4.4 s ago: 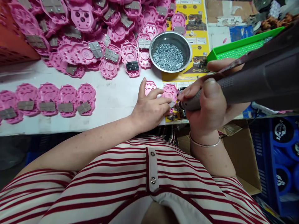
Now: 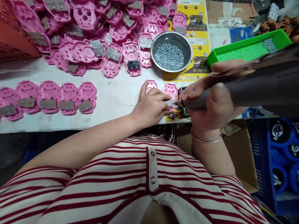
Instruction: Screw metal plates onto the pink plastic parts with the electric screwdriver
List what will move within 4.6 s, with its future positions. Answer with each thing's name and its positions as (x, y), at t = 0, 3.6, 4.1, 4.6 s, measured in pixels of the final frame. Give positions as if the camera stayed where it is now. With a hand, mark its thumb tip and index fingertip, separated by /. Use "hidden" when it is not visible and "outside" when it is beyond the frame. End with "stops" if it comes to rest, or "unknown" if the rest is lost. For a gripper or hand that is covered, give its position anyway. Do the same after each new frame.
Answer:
grey electric screwdriver: (243, 91) hidden (224, 85) (226, 78)
left hand: (171, 110)/(169, 111) (167, 107)/(163, 109) stops

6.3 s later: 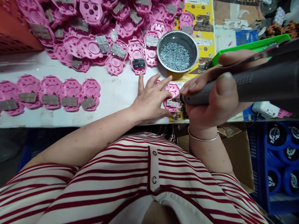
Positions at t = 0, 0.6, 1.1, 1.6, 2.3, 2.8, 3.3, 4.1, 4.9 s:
grey electric screwdriver: (243, 83) (241, 79) (239, 68) (245, 82) (256, 107) (255, 106) (261, 99) (272, 75) (248, 96)
pink plastic part with metal plate: (155, 90) (155, 90) (155, 90) (154, 91) (153, 92) (152, 93) (157, 96) stops
left hand: (172, 112)/(171, 100) (172, 112)/(172, 98) (172, 111)/(173, 98) (172, 112)/(170, 94) (157, 105)/(158, 101) (158, 102)/(154, 96) (163, 103)/(159, 97) stops
right hand: (216, 79)/(215, 50) (202, 80)/(203, 54) (190, 82)/(194, 60) unknown

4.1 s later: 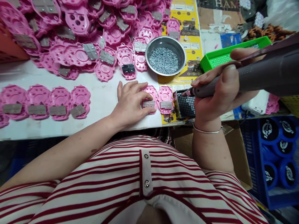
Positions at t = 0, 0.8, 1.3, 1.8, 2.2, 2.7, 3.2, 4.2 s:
grey electric screwdriver: (248, 76) (221, 99) (214, 82) (212, 76) (209, 72) (221, 80) (250, 78) hidden
left hand: (154, 108)/(151, 101) (154, 106)/(151, 100) (157, 105)/(154, 99) (157, 105)/(155, 100) (157, 105)/(154, 100) (156, 104)/(155, 100) (156, 105)/(154, 101) (160, 115)/(156, 112)
right hand: (231, 67)/(240, 49) (219, 82)/(219, 66) (195, 77)/(196, 56) (182, 77)/(186, 57) (180, 74)/(184, 55) (205, 75)/(208, 50) (233, 69)/(239, 55) unknown

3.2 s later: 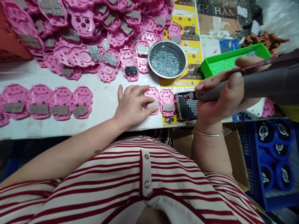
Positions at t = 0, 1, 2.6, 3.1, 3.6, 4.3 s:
grey electric screwdriver: (248, 83) (215, 113) (203, 87) (199, 100) (200, 106) (200, 95)
left hand: (157, 106)/(155, 102) (161, 116)/(157, 113) (157, 109)/(156, 101) (159, 112)/(161, 102) (160, 114)/(156, 112) (157, 110)/(154, 99)

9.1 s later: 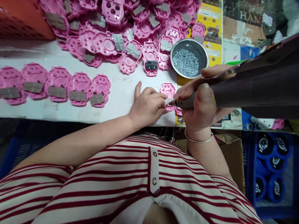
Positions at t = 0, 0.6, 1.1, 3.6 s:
grey electric screwdriver: (238, 88) (260, 110) hidden (245, 93)
left hand: (167, 108)/(164, 109) (169, 109)/(163, 108) (169, 110)/(166, 109) (170, 111)/(168, 100)
right hand: (195, 90)/(197, 69) (247, 99)/(249, 72) unknown

